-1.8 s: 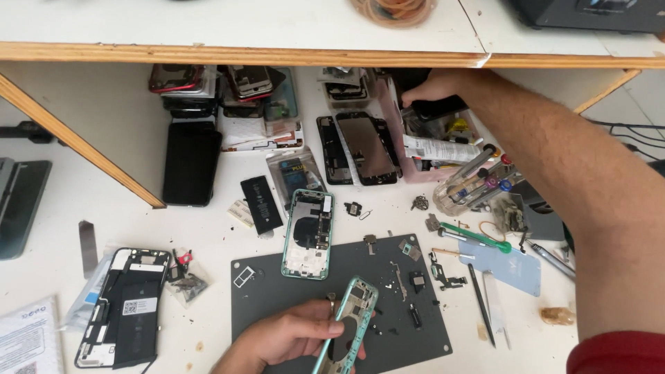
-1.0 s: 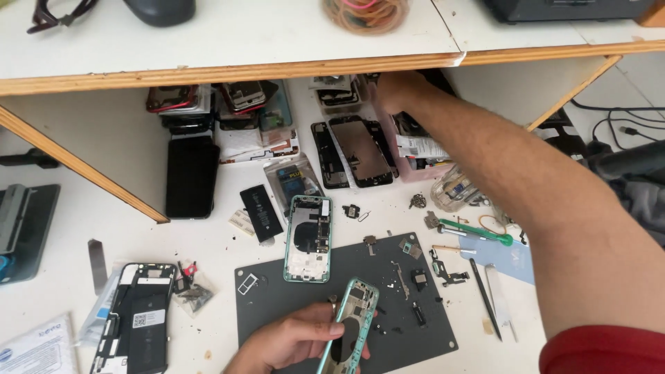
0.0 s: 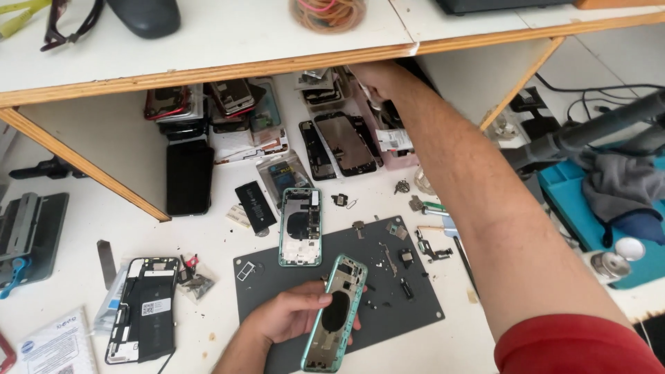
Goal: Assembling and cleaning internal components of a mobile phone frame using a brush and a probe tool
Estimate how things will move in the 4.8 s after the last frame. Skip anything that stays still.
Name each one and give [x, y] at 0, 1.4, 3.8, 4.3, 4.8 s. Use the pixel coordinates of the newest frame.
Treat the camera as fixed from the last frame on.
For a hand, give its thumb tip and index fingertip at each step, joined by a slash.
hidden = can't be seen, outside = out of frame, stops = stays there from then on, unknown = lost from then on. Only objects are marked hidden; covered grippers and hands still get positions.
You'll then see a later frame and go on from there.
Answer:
empty green phone housing: [335, 314] [329, 325] [333, 346] [296, 341] [291, 373]
left hand: [331, 299]/[362, 303] [295, 303]/[332, 292] [291, 316]/[340, 292] [233, 318]/[312, 282] outside/[316, 318]
right hand: [360, 77]/[357, 74] outside unknown

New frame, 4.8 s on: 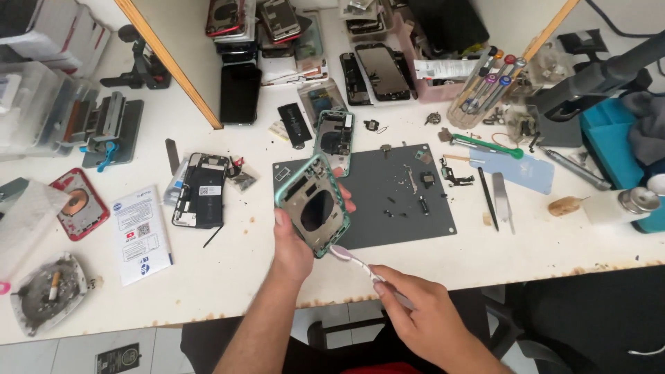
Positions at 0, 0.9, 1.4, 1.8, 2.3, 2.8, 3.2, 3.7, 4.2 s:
empty green phone housing: [314, 207] [318, 214] [302, 203] [315, 209] [317, 211] [316, 210] [307, 198] [311, 190] [307, 192]
white and purple toothbrush: [369, 273] [362, 281] [384, 249] [363, 273] [356, 269] [354, 254] [372, 236] [406, 45] [401, 35]
left hand: [279, 212]/[337, 180] [288, 219]/[345, 203] [255, 186]/[317, 172] [273, 190]/[320, 182] [278, 190]/[320, 186] [279, 191]/[322, 185] [272, 174]/[322, 170] [276, 163]/[331, 162] [274, 169]/[325, 162]
right hand: [380, 289]/[372, 269] [378, 292]/[365, 271] [387, 276]/[378, 264] [371, 281]/[364, 267] [359, 273]/[350, 262] [360, 267]/[351, 253] [382, 250]/[372, 231] [421, 65]/[418, 70] [402, 53]/[402, 37]

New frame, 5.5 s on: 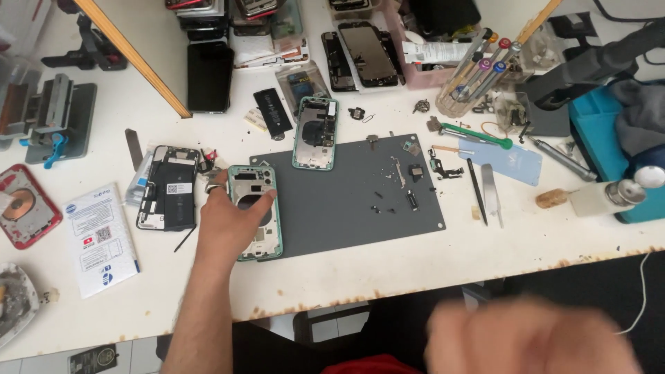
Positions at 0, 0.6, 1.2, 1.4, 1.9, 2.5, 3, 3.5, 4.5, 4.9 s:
empty green phone housing: [256, 211] [267, 206] [266, 211] [234, 218] [221, 208] [227, 204] [223, 215] stops
green phone housing with logic board: [315, 133] [315, 133] [315, 133] [315, 133] [315, 133] [315, 133] [319, 123] [318, 121] [335, 166] [337, 189]
black tweezers: [477, 191] [482, 186] [487, 184] [495, 180] [492, 184] [482, 176] [452, 189] [431, 188] [398, 189] [399, 196]
left hand: [273, 192]/[225, 176] [293, 204]/[246, 192] [288, 211]/[255, 211] [258, 216]/[221, 222] [243, 208]/[209, 214] [254, 200]/[223, 205] [348, 144]/[306, 129] [331, 147]/[299, 118] [317, 165]/[318, 155] [295, 134]/[319, 133]
right hand: outside [487, 201]/[492, 196] [490, 205]/[498, 209] [497, 198]/[502, 190] [497, 200]/[491, 182] [479, 194]/[472, 169] [446, 208]/[441, 182] [422, 213]/[414, 195] [378, 198]/[369, 208] [381, 211]/[370, 215]

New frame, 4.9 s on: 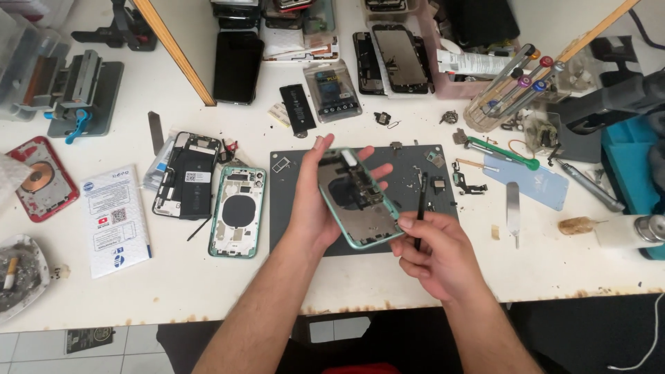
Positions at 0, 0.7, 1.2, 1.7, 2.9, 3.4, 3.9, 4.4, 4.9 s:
green phone housing with logic board: [359, 197] [346, 182] [346, 182] [341, 182] [347, 201] [349, 191] [348, 183] [358, 173] [354, 170]
black tweezers: [421, 210] [459, 210] [498, 205] [493, 219] [494, 231] [496, 232] [491, 230] [493, 220] [491, 225]
left hand: [324, 139]/[344, 138] [313, 143]/[339, 156] [312, 142]/[334, 154] [309, 137]/[329, 129] [336, 226]/[369, 163] [351, 208]/[369, 149] [362, 178]/[362, 133] [378, 177]/[372, 149] [376, 156]/[368, 187]
right hand: [402, 224]/[389, 226] [444, 216]/[434, 197] [483, 209]/[488, 196] [477, 222]/[484, 209] [478, 232]/[479, 230] [479, 233]/[483, 229] [475, 233]/[478, 228] [473, 227]/[478, 215] [469, 231]/[472, 219]

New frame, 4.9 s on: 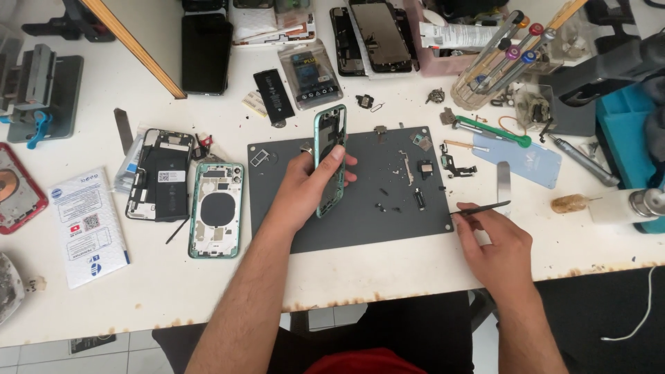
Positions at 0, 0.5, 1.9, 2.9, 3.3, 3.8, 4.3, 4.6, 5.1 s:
green phone housing with logic board: [330, 160] [323, 168] [319, 168] [293, 166] [294, 165] [298, 151] [311, 154] stops
black tweezers: [480, 209] [436, 229] [396, 223] [404, 203] [406, 201] [411, 200] [400, 212] [396, 213] [391, 217]
left hand: [352, 144]/[348, 177] [318, 143]/[339, 146] [308, 140]/[333, 140] [294, 151]/[303, 132] [291, 148]/[301, 129] [284, 145]/[318, 111] [300, 155]/[340, 120] [305, 157]/[343, 121] [308, 154]/[346, 123]
right hand: [458, 216]/[460, 203] [382, 222]/[395, 218] [350, 203]/[360, 205] [367, 197]/[377, 196] [372, 197]/[383, 196] [368, 201]/[375, 192] [357, 212]/[360, 202] [356, 214]/[359, 205] [351, 215]/[355, 208]

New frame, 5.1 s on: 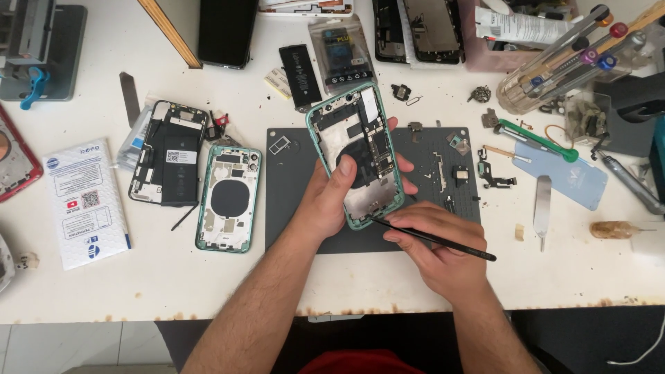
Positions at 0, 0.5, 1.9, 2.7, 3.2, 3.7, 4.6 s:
left hand: [351, 160]/[395, 123] [353, 156]/[395, 123] [348, 151]/[391, 124] [345, 148]/[391, 125] [344, 141]/[392, 126] [343, 135]/[394, 126] [346, 135]/[399, 134]

